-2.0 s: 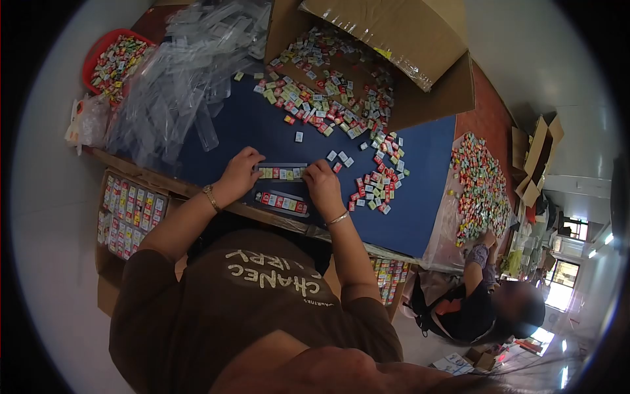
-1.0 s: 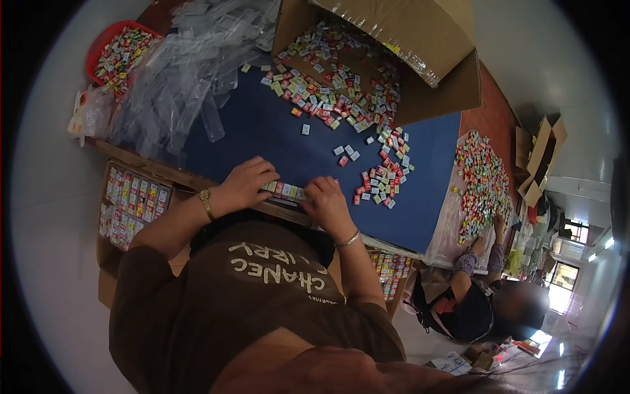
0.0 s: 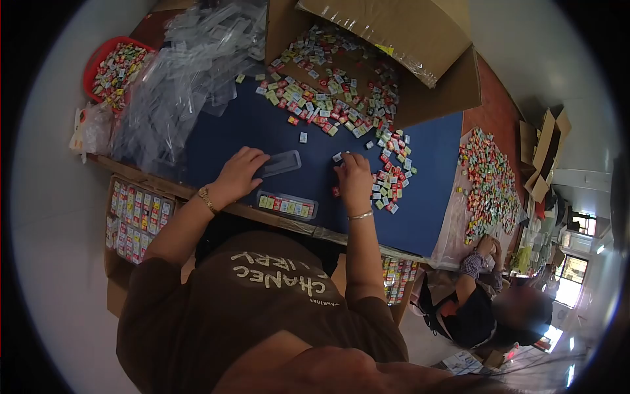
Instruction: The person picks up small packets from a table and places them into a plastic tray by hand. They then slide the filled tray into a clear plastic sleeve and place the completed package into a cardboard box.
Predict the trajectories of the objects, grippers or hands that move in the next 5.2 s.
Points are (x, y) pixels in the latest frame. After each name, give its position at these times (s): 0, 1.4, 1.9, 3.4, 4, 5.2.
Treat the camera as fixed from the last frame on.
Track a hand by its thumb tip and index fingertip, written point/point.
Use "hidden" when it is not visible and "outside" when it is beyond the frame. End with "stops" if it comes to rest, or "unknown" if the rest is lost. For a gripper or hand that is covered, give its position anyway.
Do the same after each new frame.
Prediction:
left hand: (262, 181)/(266, 157) (290, 146)/(292, 135) (298, 155)/(306, 141) (301, 154)/(303, 144) (301, 153)/(303, 142) (299, 158)/(308, 146)
right hand: (338, 168)/(341, 159) (328, 159)/(332, 151) (332, 134)/(338, 125) (357, 112)/(354, 117) (336, 133)/(340, 128) (320, 165)/(320, 149)

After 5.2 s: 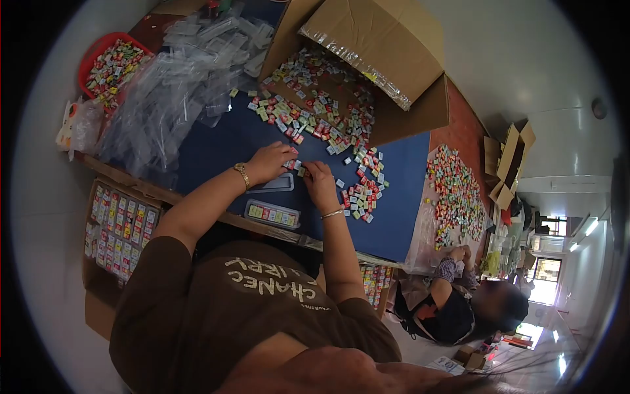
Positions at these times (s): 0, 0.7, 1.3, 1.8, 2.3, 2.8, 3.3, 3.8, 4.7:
clear plastic tray: (269, 182) (269, 182) (269, 182) (265, 185) (269, 191) (273, 215) stops
clear plastic tray: hidden hidden hidden hidden hidden hidden (206, 108) (262, 179) (267, 181)
row of small colorful packets: (296, 165) (301, 171) (290, 167) (266, 185) (269, 191) (273, 217) stops
left hand: (285, 171)/(293, 160) (285, 173)/(293, 164) (278, 170)/(284, 162) (248, 188)/(251, 175) (247, 199)/(257, 178) (245, 183)/(248, 169) (213, 101)/(217, 93) (257, 181)/(263, 176) (274, 149)/(278, 143)
right hand: (304, 179)/(305, 163) (313, 181)/(316, 169) (300, 176)/(298, 166) (285, 189)/(285, 182) (291, 202)/(292, 189) (302, 216)/(306, 207) (303, 201)/(305, 196) (294, 152)/(297, 143) (298, 161)/(298, 152)

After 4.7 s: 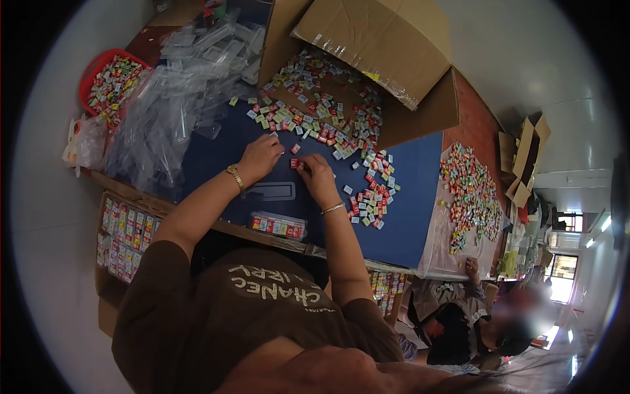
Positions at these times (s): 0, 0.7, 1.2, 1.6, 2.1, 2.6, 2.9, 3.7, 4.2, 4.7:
row of red and blue packets: (296, 164) (298, 164) (294, 166) (294, 165) (295, 168) (289, 166) (286, 167) (249, 160) (278, 166) (277, 168)
left hand: (277, 157)/(281, 151) (269, 167)/(274, 155) (283, 171)/(286, 157) (273, 167)/(278, 153) (285, 172)/(290, 162) (273, 172)/(278, 156) (271, 172)/(276, 157) (243, 166)/(245, 154) (256, 174)/(262, 156) (265, 174)/(271, 162)
right hand: (302, 169)/(302, 159) (312, 166)/(310, 155) (306, 178)/(307, 165) (323, 177)/(325, 168) (314, 180)/(317, 168) (303, 175)/(306, 160) (299, 175)/(300, 161) (259, 173)/(254, 165) (299, 177)/(299, 159) (288, 174)/(287, 162)

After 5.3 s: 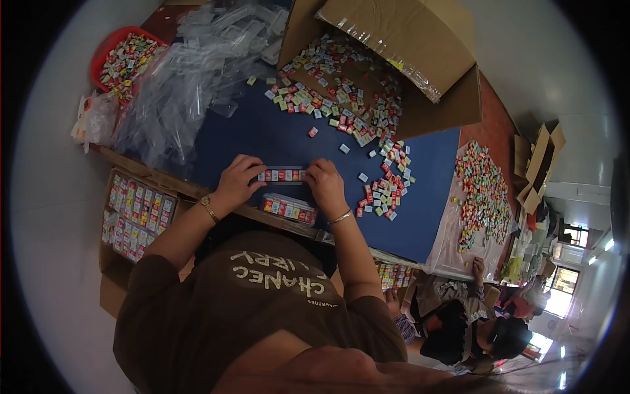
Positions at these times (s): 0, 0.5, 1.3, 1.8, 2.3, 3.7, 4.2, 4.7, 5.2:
clear plastic tray: (282, 175) (284, 186) (289, 210) stops
clear plastic tray: hidden hidden (228, 103) (260, 170) stops
row of red and blue packets: (282, 175) (284, 186) (288, 212) stops
left hand: (261, 184)/(264, 166) (261, 193)/(271, 174) (231, 118)/(233, 113) (288, 109)/(292, 94) (268, 146)/(274, 133) (249, 135)/(254, 122) (266, 156)/(268, 144) (263, 138)/(266, 130) (264, 159)/(262, 143)
right hand: (306, 178)/(309, 172) (309, 199)/(307, 186) (318, 189)/(319, 183) (309, 112)/(314, 102) (312, 149)/(311, 135) (313, 174)/(316, 159) (309, 155)/(311, 141) (318, 152)/(318, 141) (313, 160)/(316, 147)

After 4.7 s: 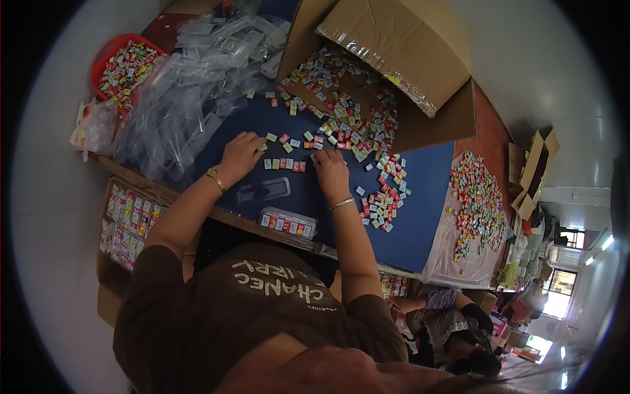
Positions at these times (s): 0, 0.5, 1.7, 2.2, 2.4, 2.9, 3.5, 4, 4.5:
row of small colorful packets: (285, 164) (286, 164) (283, 164) (281, 163) (279, 163) (282, 164) (280, 164) (277, 168) (261, 193)
left hand: (262, 153)/(265, 144) (263, 173)/(261, 158) (266, 173)/(271, 155) (264, 174)/(271, 156) (265, 171)/(271, 155) (267, 172)/(273, 157) (265, 172)/(271, 155) (265, 175)/(271, 162) (244, 208)/(245, 194)
right hand: (316, 166)/(316, 155) (311, 174)/(314, 161) (305, 174)/(306, 159) (299, 175)/(297, 154) (299, 177)/(295, 158) (301, 174)/(302, 161) (310, 176)/(308, 162) (291, 174)/(288, 163) (283, 189)/(281, 185)

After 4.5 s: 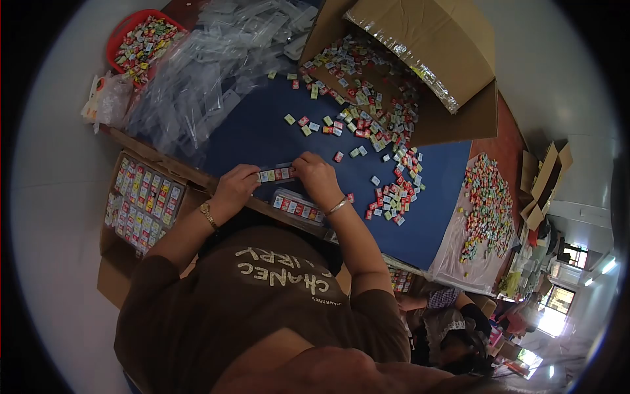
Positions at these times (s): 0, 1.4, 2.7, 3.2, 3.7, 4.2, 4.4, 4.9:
clear plastic tray: (276, 174) (299, 209) stops
clear plastic tray: hidden hidden (218, 83) (288, 165) stops
row of small colorful packets: (276, 174) (299, 209) stops
small green and red packets: hidden hidden (305, 125) (310, 125) (303, 133) (304, 137) (304, 138) (308, 142)
left hand: (256, 188)/(259, 173) (275, 216)/(289, 196) (222, 87)/(218, 78) (302, 149)/(308, 139) (294, 145)/(292, 136) (288, 128)/(292, 120) (285, 140)/(288, 129) (293, 149)/(298, 136)
right hand: (299, 172)/(297, 168) (317, 228)/(320, 207) (341, 199)/(344, 189) (329, 148)/(330, 137) (310, 143)/(317, 137) (324, 143)/(323, 133) (320, 141)/(321, 131) (316, 144)/(321, 139)

